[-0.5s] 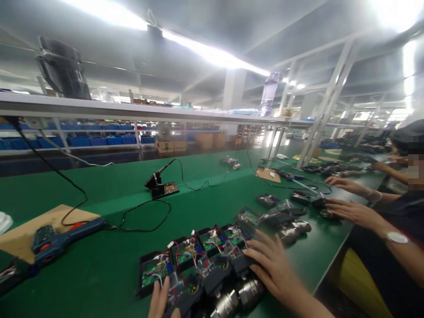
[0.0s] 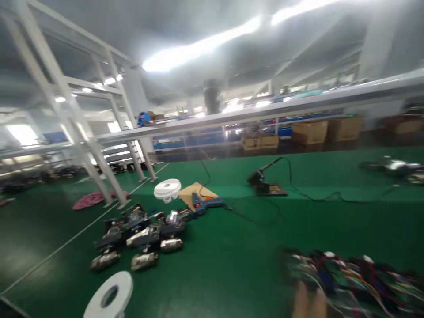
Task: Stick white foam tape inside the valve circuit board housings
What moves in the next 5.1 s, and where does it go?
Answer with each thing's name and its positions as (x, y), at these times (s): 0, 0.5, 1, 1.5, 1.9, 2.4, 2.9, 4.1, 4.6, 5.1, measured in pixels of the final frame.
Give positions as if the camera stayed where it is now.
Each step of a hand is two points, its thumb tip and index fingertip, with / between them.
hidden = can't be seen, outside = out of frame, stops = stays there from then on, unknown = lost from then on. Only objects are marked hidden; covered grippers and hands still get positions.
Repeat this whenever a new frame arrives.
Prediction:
white foam tape roll: (109, 298) (109, 298) (109, 298) (109, 298) (109, 298) (109, 298) (109, 298) (101, 303) (141, 285) (182, 266)
valve with circuit board housing: (174, 230) (174, 230) (184, 247) (191, 270) (198, 294) (191, 286) (187, 287) (186, 282) (197, 285) (208, 287)
valve with circuit board housing: (325, 304) (340, 300) (360, 293) stops

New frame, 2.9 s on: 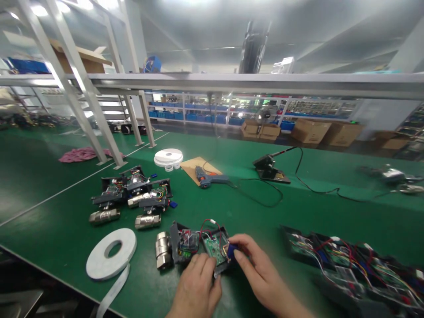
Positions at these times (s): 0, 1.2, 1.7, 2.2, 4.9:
white foam tape roll: (112, 252) (110, 251) (153, 241) (197, 230) (115, 237)
valve with circuit board housing: (192, 246) (191, 243) (201, 246) (212, 249) (194, 245)
left hand: (215, 270)/(219, 264) (116, 265)/(117, 251) unknown
right hand: (237, 250)/(229, 243) (223, 255)/(216, 242) unknown

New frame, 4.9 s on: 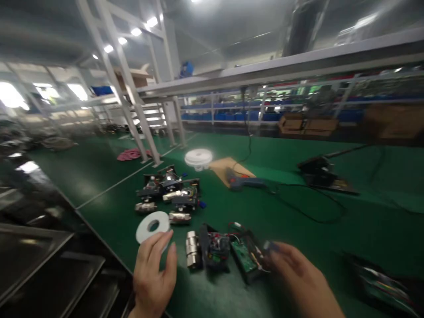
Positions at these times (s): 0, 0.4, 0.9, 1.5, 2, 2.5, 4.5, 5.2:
valve with circuit board housing: (224, 251) (226, 244) (224, 240) (223, 240) (225, 242) (227, 244) (318, 292) (318, 292)
valve with circuit board housing: (185, 201) (185, 201) (185, 201) (185, 201) (185, 201) (185, 201) (212, 226) (214, 245)
left hand: (174, 246)/(174, 234) (254, 281)/(246, 257) (245, 279)/(241, 257) (246, 276)/(241, 257) (244, 280)/(248, 274) (245, 279)/(248, 274) (212, 233)/(194, 207) (203, 252)/(200, 215)
right hand: (276, 252)/(271, 249) (267, 251)/(261, 248) (257, 267)/(246, 265) (254, 272)/(243, 274) (264, 274)/(259, 273) (265, 275)/(262, 282) (293, 242)/(279, 226) (251, 247)/(241, 224)

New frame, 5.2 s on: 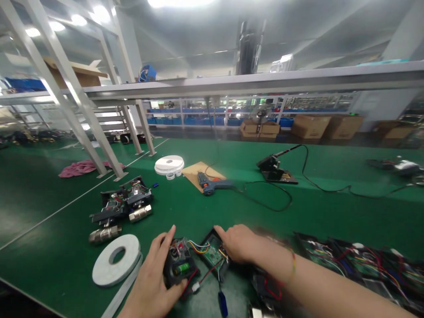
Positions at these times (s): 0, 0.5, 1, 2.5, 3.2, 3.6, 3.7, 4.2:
white foam tape roll: (117, 258) (117, 258) (117, 258) (116, 252) (118, 254) (193, 248) (194, 244) (195, 241)
valve with circuit board housing: (191, 257) (187, 260) (189, 261) (183, 259) (185, 261) (218, 268) stops
right hand: (225, 249)/(215, 228) (229, 254)/(215, 228) (225, 255)/(216, 232) (219, 267)/(212, 265) (227, 262)/(218, 259) (231, 263)/(224, 262) (232, 264)/(226, 263) (228, 262)/(221, 259)

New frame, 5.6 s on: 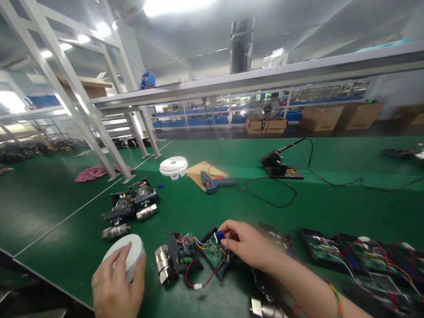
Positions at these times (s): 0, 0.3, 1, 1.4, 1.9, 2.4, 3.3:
right hand: (224, 242)/(219, 239) (224, 245)/(217, 243) (230, 248)/(224, 258) (229, 256)/(225, 261) (231, 263)/(229, 266) (232, 264)/(231, 267) (231, 256)/(234, 261)

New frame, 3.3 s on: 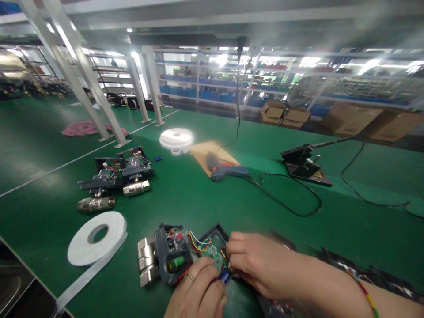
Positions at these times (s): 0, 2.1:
valve with circuit board housing: (136, 170) (166, 187)
left hand: (216, 286)/(223, 285) (161, 206)/(165, 198)
right hand: (236, 273)/(238, 279) (220, 195)/(215, 199)

